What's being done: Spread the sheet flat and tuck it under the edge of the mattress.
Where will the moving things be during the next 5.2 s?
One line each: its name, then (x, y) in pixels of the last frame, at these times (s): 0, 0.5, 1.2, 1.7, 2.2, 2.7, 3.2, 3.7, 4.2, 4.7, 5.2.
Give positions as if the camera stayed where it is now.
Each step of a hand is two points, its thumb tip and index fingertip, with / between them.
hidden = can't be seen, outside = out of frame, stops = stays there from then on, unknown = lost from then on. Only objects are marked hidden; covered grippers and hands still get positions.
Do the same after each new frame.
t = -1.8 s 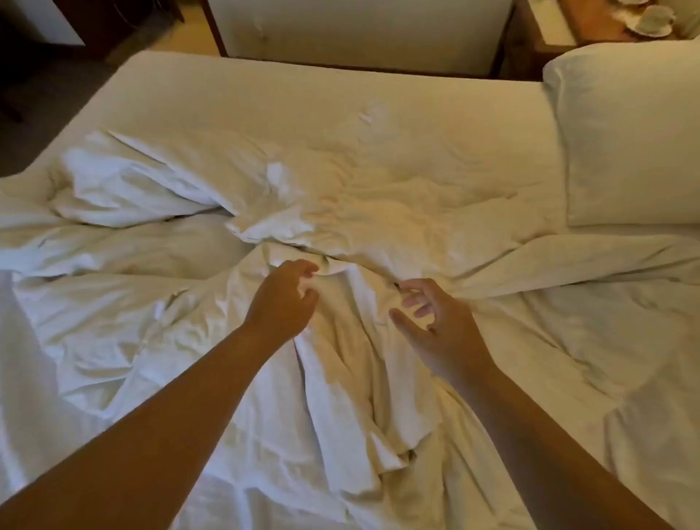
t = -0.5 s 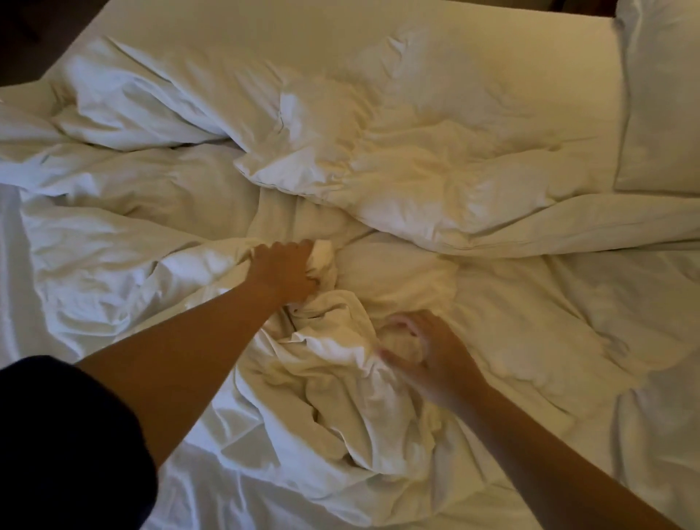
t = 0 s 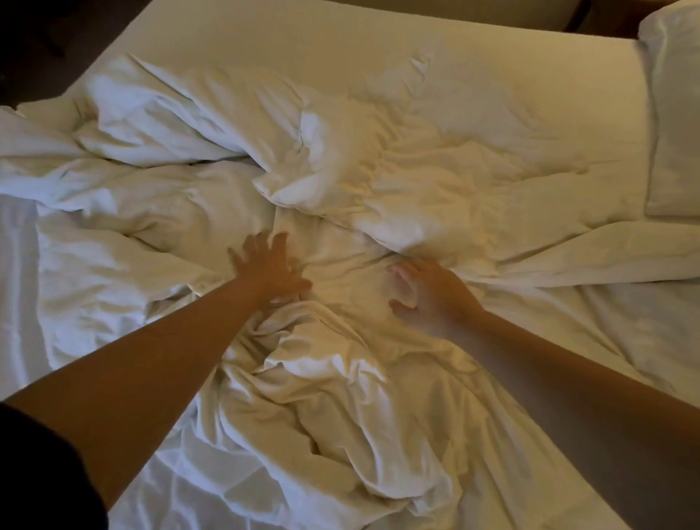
white duvet sheet: (317, 279) (306, 256) (348, 292) (393, 313) (443, 343) (548, 435) (658, 501) (674, 468) outside outside outside
left hand: (306, 280)/(282, 235) (344, 286)/(321, 262) (408, 364)/(381, 304) (492, 313)/(475, 306) (661, 505)/(639, 485) (620, 417)/(585, 377) outside outside outside outside outside
right hand: (391, 303)/(391, 266) (422, 195)/(462, 157) (413, 328)/(417, 338) (567, 342)/(522, 378) (573, 472)/(570, 480) outside outside outside outside outside outside

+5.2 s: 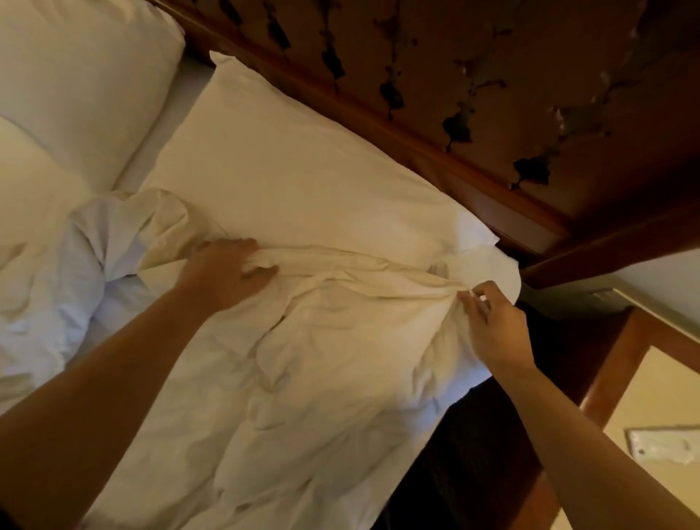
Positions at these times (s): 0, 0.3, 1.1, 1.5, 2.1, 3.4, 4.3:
white duvet sheet: (252, 377) (256, 367) (302, 269) (306, 300) (320, 294) (314, 285) (313, 300)
left hand: (274, 268)/(252, 252) (264, 243)/(255, 247) (300, 86)/(291, 82) (338, 169)/(311, 148) (348, 135)/(331, 140) (476, 336)/(465, 327) (502, 462)/(488, 422)
right hand: (464, 292)/(470, 304) (434, 290)/(442, 290) (500, 186)/(494, 195) (455, 259)/(471, 269) (524, 261)/(531, 260) (537, 315)/(579, 324) (477, 322)/(504, 305)

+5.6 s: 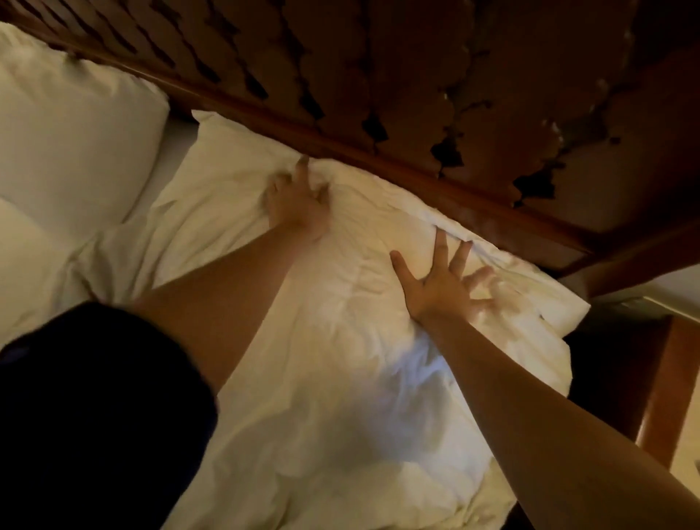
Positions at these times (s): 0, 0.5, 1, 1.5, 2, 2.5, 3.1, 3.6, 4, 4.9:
white duvet sheet: (328, 350) (317, 356) (327, 364) (260, 382) (302, 367) (317, 347) (359, 357) (335, 318) (341, 370) (257, 381)
left hand: (328, 189)/(306, 164) (376, 250)/(363, 199) (380, 244)/(359, 190) (414, 380)/(390, 321) (397, 373)/(372, 324) (442, 458)/(441, 397) (459, 275)/(436, 221) (479, 322)/(468, 274) (478, 424)/(478, 378) (258, 284)/(235, 245)
right hand: (394, 252)/(440, 230) (388, 260)/(422, 227) (472, 314)/(505, 277) (413, 343)/(450, 292) (419, 368)/(457, 322) (458, 366)/(473, 339) (479, 309)/(517, 277) (519, 343)/(543, 334) (475, 403)/(489, 366) (315, 301)/(318, 256)

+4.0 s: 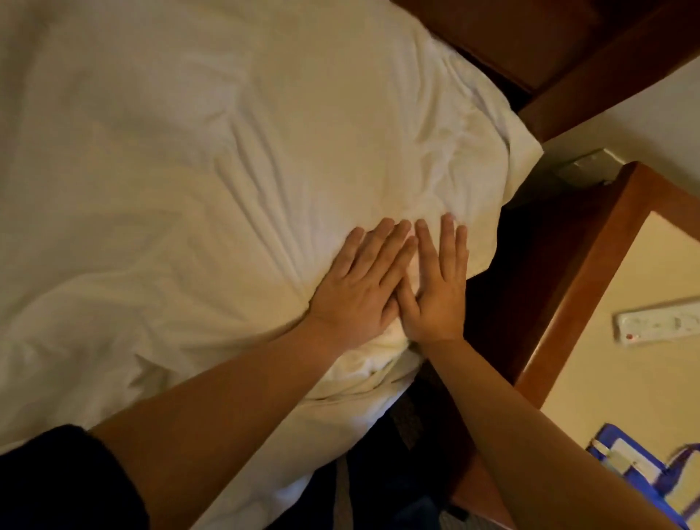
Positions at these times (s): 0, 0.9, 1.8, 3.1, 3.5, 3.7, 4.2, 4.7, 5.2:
white duvet sheet: (230, 224) (33, 207) (49, 176) outside outside outside outside (48, 1) outside
left hand: (402, 288)/(410, 235) outside outside outside outside outside outside outside outside
right hand: (402, 266)/(424, 223) (136, 54)/outside outside outside outside outside outside outside outside

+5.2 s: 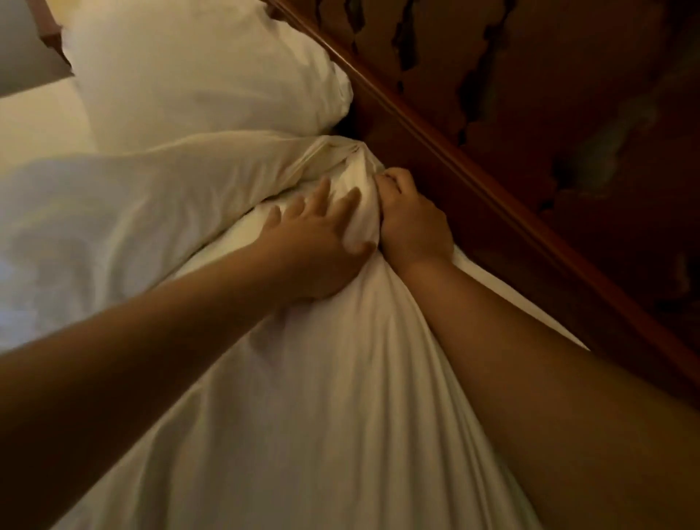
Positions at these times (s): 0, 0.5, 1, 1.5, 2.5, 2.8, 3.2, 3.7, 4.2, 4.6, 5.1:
white duvet sheet: (295, 350) (301, 401) outside outside outside outside outside outside outside outside outside
left hand: (369, 234)/(353, 182) (376, 243)/(357, 203) (398, 339)/(342, 271) outside/(673, 427) outside outside outside outside outside outside outside/(299, 379)
right hand: (380, 199)/(378, 179) (369, 248)/(393, 212) (462, 414)/(480, 331) outside outside outside outside outside outside outside outside

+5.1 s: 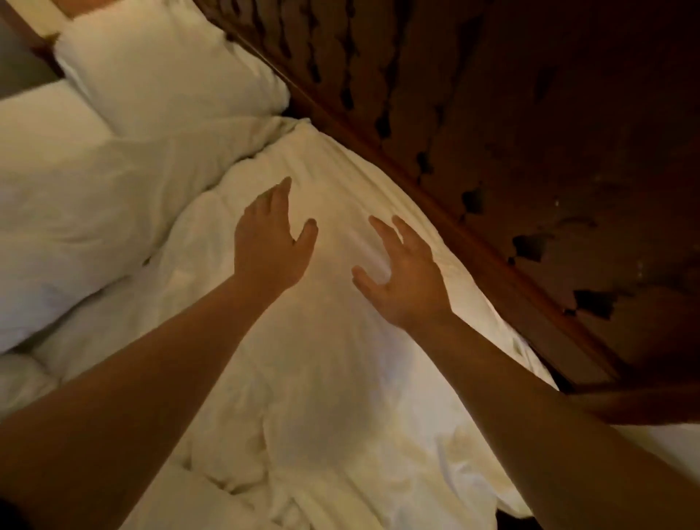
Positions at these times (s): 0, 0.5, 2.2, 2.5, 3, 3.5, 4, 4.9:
white duvet sheet: (279, 328) (227, 303) (264, 251) (253, 234) (280, 241) (290, 237) (329, 267) (361, 328)
left hand: (312, 219)/(285, 182) (302, 292)/(275, 262) unknown
right hand: (352, 264)/(376, 215) (351, 268)/(394, 240) (272, 156)/(298, 142) (281, 174)/(293, 152) (286, 158)/(301, 148) (345, 208)/(371, 183) (366, 223)/(387, 212) (461, 363)/(479, 329)

